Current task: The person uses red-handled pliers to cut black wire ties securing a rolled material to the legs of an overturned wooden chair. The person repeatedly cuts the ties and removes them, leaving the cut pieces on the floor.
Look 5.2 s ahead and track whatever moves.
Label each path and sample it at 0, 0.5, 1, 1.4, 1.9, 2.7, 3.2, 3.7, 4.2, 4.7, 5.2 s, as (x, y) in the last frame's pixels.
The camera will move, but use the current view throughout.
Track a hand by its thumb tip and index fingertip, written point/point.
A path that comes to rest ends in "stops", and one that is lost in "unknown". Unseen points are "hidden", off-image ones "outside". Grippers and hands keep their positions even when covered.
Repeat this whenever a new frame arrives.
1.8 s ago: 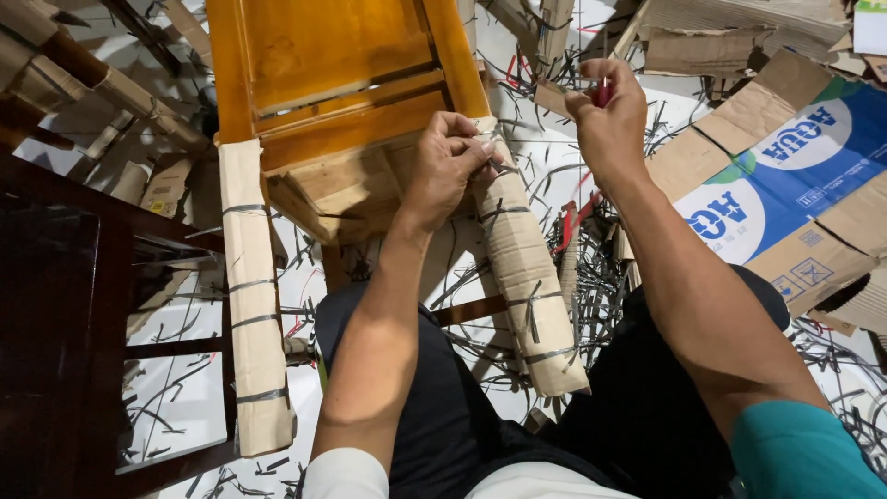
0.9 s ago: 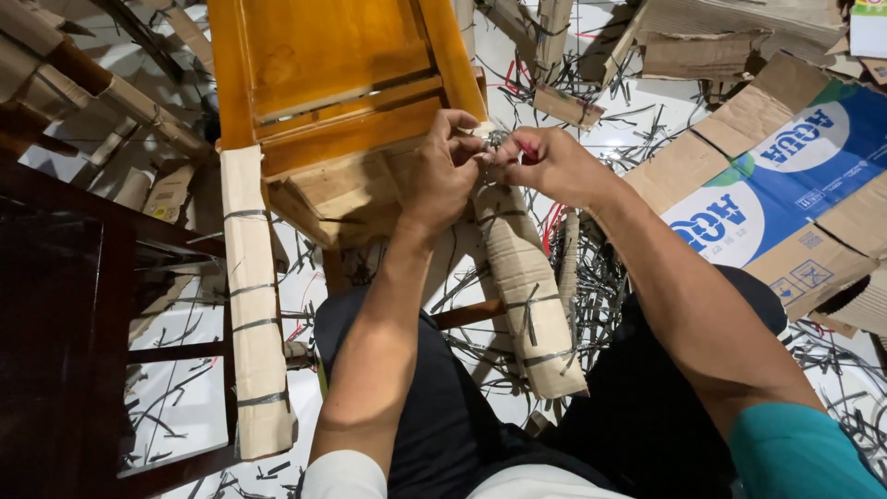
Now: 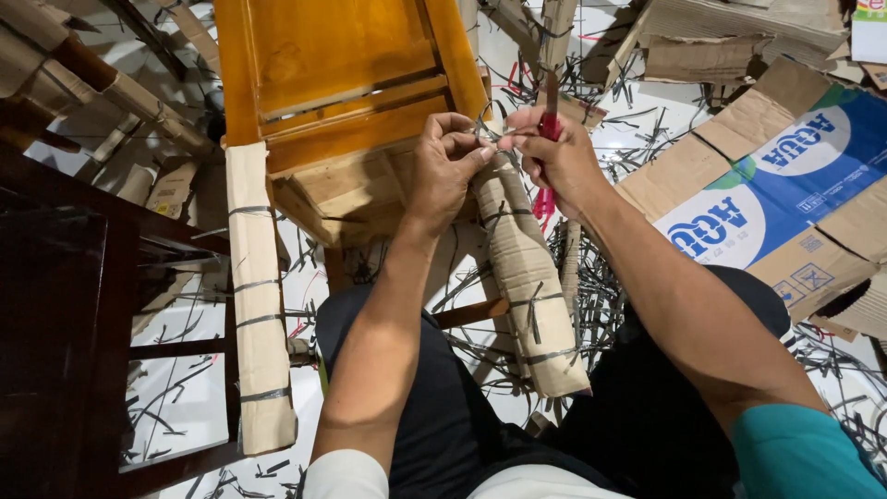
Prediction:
red-handled cutter knife: (549, 132) (536, 144) (537, 140) (534, 149) (527, 142) (549, 129) (538, 142) (543, 144) (529, 147) (538, 154) (539, 145)
black plastic strap: (489, 134) (494, 142) (495, 144) (494, 143) (490, 141) (492, 138) (487, 145) (478, 106) (480, 128) (495, 111) (501, 136)
left hand: (493, 148)/(470, 122) (488, 148)/(466, 123) (499, 159)/(476, 125) (496, 156)/(473, 127) (497, 152)/(471, 124) (495, 148)/(468, 125) (466, 148)/(445, 130) (443, 102)/(426, 93) (445, 142)/(430, 108) (468, 77)/(438, 39) (464, 84)/(448, 62)
right hand: (519, 142)/(513, 119) (508, 167)/(508, 169) (510, 157)/(514, 168) (496, 178)/(501, 169) (507, 170)/(515, 159) (508, 139)/(513, 114) (531, 168)/(530, 171) (520, 161)/(525, 176) (503, 158)/(509, 175) (525, 166)/(525, 180) (523, 161)/(514, 171)

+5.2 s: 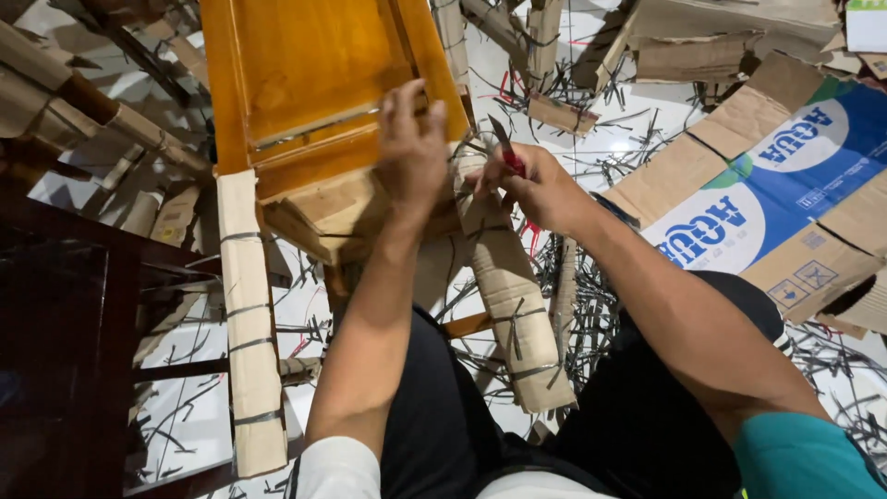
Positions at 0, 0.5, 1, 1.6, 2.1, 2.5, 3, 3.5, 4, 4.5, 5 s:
red-handled cutter knife: (511, 159) (513, 155) (520, 149) (526, 158) (510, 154) (507, 164) (489, 177) (498, 169) (492, 168) (507, 164) (507, 163)
black plastic strap: (474, 152) (470, 157) (483, 158) (489, 171) (472, 168) (470, 166) (460, 165) (468, 165) (467, 167) (472, 174) (474, 179)
left hand: (437, 102)/(422, 81) (465, 191)/(455, 188) (478, 169)/(474, 173) (482, 178)/(486, 173) (474, 169)/(477, 175) (467, 173)/(473, 183) (457, 173)/(465, 177) (472, 183)/(446, 155) (468, 180)/(449, 148) (463, 180)/(457, 169) (469, 188)/(466, 182)
right hand: (498, 176)/(488, 186) (489, 173)/(485, 181) (494, 157)/(498, 170) (492, 160)/(498, 179) (484, 180)/(481, 156) (477, 173)/(470, 160) (484, 180)/(480, 173) (489, 177)/(494, 178) (484, 179)/(490, 175) (473, 181)/(471, 187) (472, 178)/(470, 180)

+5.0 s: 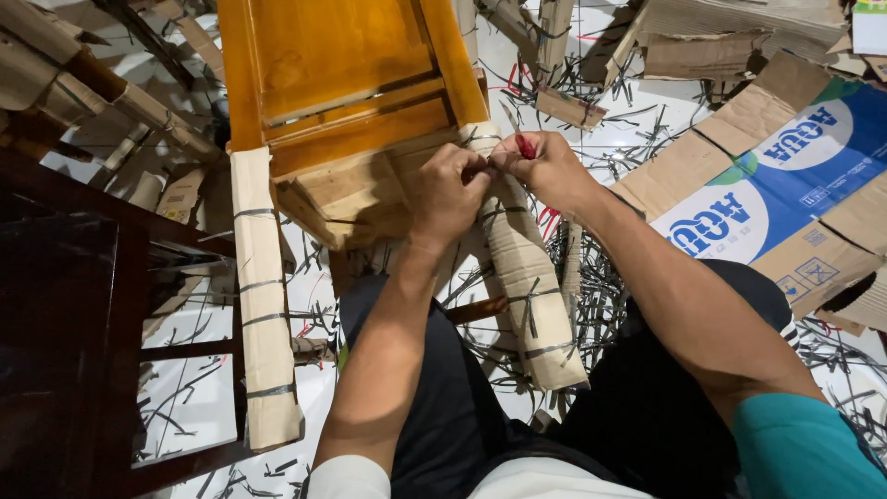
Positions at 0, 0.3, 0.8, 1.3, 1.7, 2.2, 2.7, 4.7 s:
red-handled cutter knife: (525, 147) (532, 140) (542, 148) (558, 146) (560, 125) (552, 157) (521, 170) (746, 104)
black plastic strap: (491, 164) (491, 165) (503, 168) (511, 162) (503, 153) (489, 148) (479, 145) (656, 183)
left hand: (484, 173)/(481, 167) (475, 173)/(473, 171) (478, 161)/(480, 172) (495, 179)/(493, 146) (480, 152)/(476, 163) (457, 137)/(461, 158) (468, 132)/(482, 151) (544, 421)/(535, 420)
right hand: (490, 161)/(488, 164) (503, 155)/(512, 165) (516, 154)/(531, 168) (527, 159)/(535, 175) (538, 110)/(545, 137) (548, 162)/(557, 176) (520, 189)/(525, 183) (717, 91)/(701, 112)

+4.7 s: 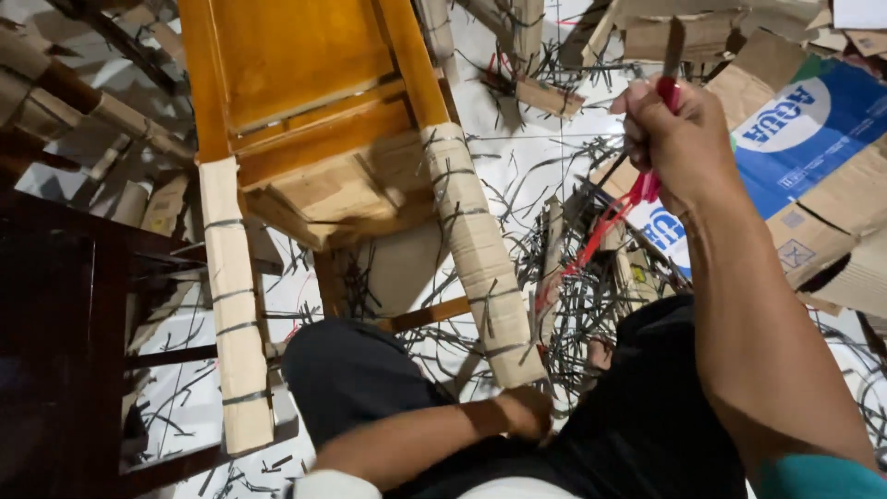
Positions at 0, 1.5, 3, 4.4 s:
red-handled cutter knife: (665, 100) (683, 288) (552, 274) (537, 280)
black plastic strap: (610, 173) (626, 280) (479, 265) (481, 267)
left hand: (521, 407)/(513, 407) (620, 497)/(608, 479) (477, 249)/(479, 262) (491, 279)/(498, 272)
right hand: (639, 87)/(625, 109) (632, 275)/(612, 271) (516, 267)/(519, 267) (505, 274)/(500, 272)

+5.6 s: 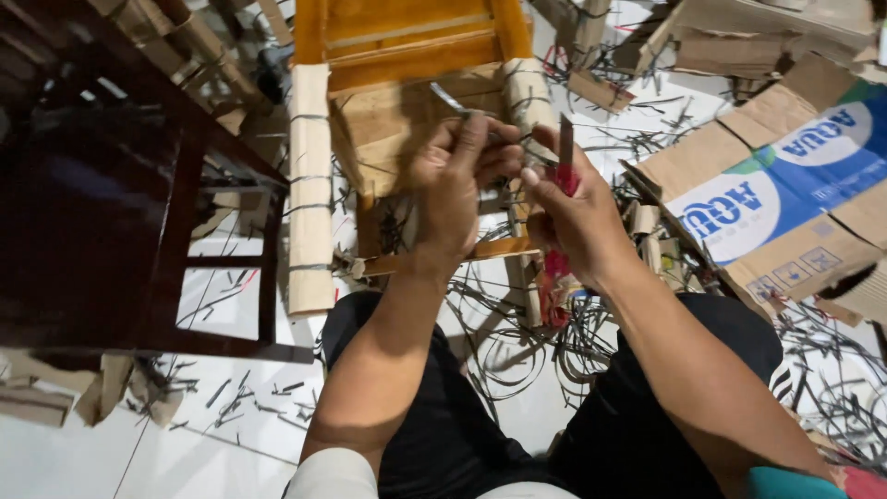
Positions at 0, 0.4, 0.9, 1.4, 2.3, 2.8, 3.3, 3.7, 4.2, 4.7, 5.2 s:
red-handled cutter knife: (564, 180) (622, 143) (645, 137) (492, 185) (563, 114) (627, 324) (662, 247) (695, 158) (600, 174) (637, 148) (671, 138)
black plastic strap: (506, 136) (496, 148) (497, 169) (429, 201) (499, 133) (544, 281) (548, 316) (597, 190) (571, 186) (585, 162) (608, 151)
left hand: (474, 114)/(487, 127) (408, 121)/(426, 133) (400, 142)/(411, 140) (403, 184)/(407, 195) (280, 174)/(285, 173) (484, 300)/(511, 265) (506, 335)/(525, 320) (497, 212)/(510, 214) (508, 192)/(514, 194) (466, 138)/(482, 150) (488, 140)/(502, 155)
right hand: (531, 175)/(535, 138) (585, 142)/(579, 116) (609, 126)/(603, 96) (452, 198)/(455, 204) (533, 120)/(520, 126) (594, 313)/(594, 328) (621, 248)/(607, 258) (663, 166)/(652, 169) (578, 181)/(575, 188) (615, 170)/(613, 173) (646, 154)/(649, 160)

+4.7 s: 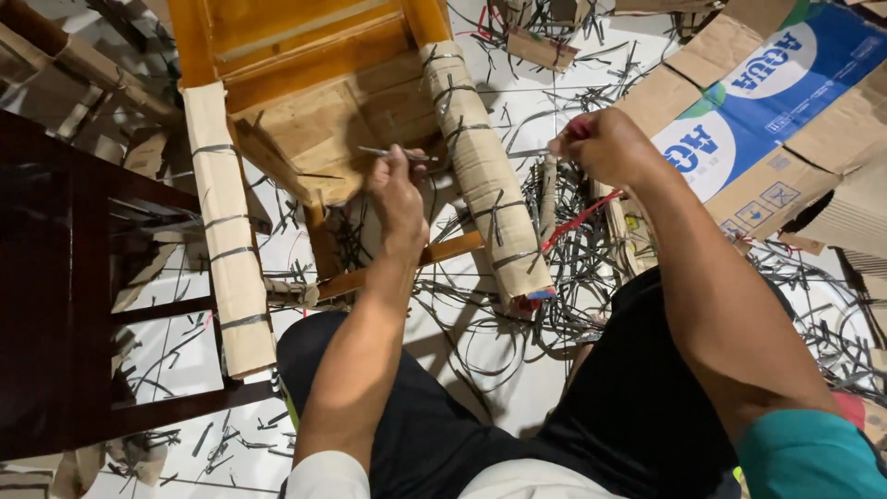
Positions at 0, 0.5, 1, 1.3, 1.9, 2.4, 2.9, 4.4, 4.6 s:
red-handled cutter knife: (578, 129) (613, 112) (628, 105) (550, 160) (582, 152) (589, 166) (600, 148) (754, 109) (731, 110)
black plastic strap: (527, 152) (547, 138) (553, 123) (509, 161) (528, 170) (538, 187) (542, 164) (602, 98) (625, 71)
left hand: (394, 145)/(416, 155) (414, 149)/(434, 163) (447, 183)/(457, 186) (438, 185)/(458, 179) (422, 158)/(435, 151) (426, 158)/(438, 159) (424, 157)/(435, 160) (404, 147)/(388, 144) (540, 128)/(526, 65)
right hand: (559, 157)/(558, 159) (589, 132)/(594, 138) (599, 114)/(590, 123) (527, 152)/(517, 151) (559, 173)/(550, 178) (577, 194)/(561, 193) (603, 186)/(589, 178) (726, 113)/(706, 101) (705, 124)/(681, 107)

